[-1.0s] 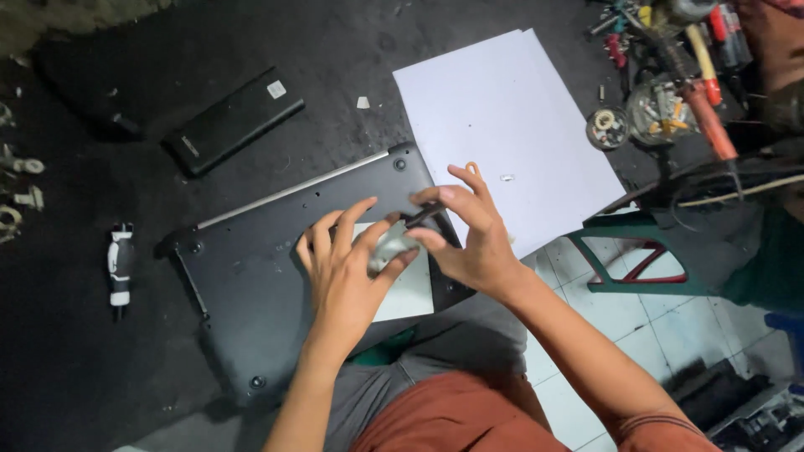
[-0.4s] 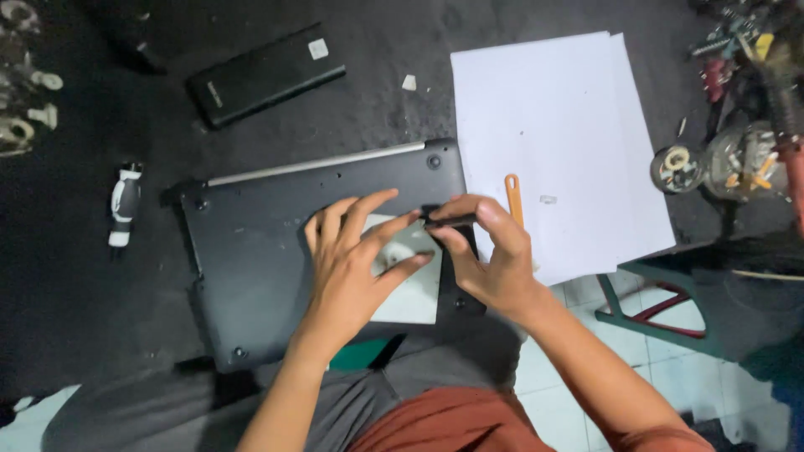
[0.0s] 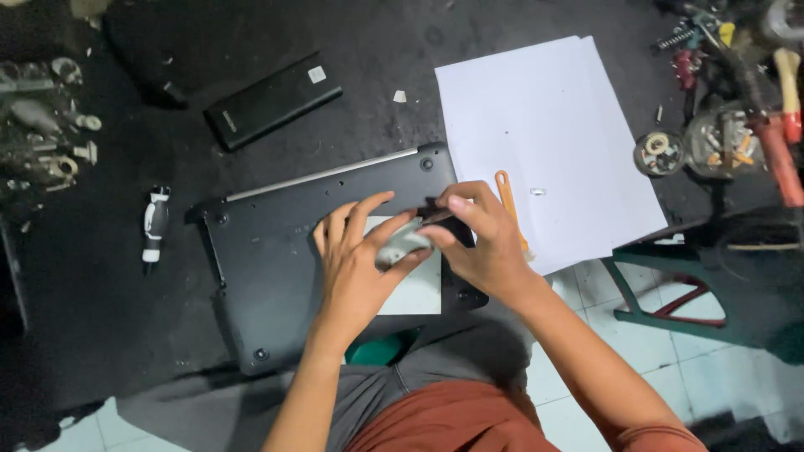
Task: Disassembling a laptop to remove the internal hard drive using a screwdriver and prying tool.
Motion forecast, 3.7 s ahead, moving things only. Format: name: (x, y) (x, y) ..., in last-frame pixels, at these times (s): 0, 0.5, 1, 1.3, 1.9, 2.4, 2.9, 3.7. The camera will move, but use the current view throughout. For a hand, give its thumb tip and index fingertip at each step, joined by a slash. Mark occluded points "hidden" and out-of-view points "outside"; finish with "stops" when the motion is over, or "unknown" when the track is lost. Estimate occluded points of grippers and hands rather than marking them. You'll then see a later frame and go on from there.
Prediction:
black precision screwdriver: (436, 216) (437, 212) (440, 218) (445, 203) (538, 199) (623, 232) (573, 240) (344, 185)
tiny black screw: hidden hidden hidden hidden (460, 230) (493, 130) stops
left hand: (427, 253)/(414, 216) (429, 254)/(412, 215) (426, 256)/(411, 217) (431, 252)/(411, 215) (455, 234)/(461, 231) (493, 132)/(493, 133) (383, 196)/(384, 175) (356, 254)/(335, 203)
right hand: (425, 223)/(447, 187) (423, 221)/(444, 187) (424, 224)/(457, 187) (434, 214)/(468, 170) (517, 212)/(607, 163) (608, 236)/(703, 210) (549, 242)/(633, 208) (338, 198)/(348, 158)

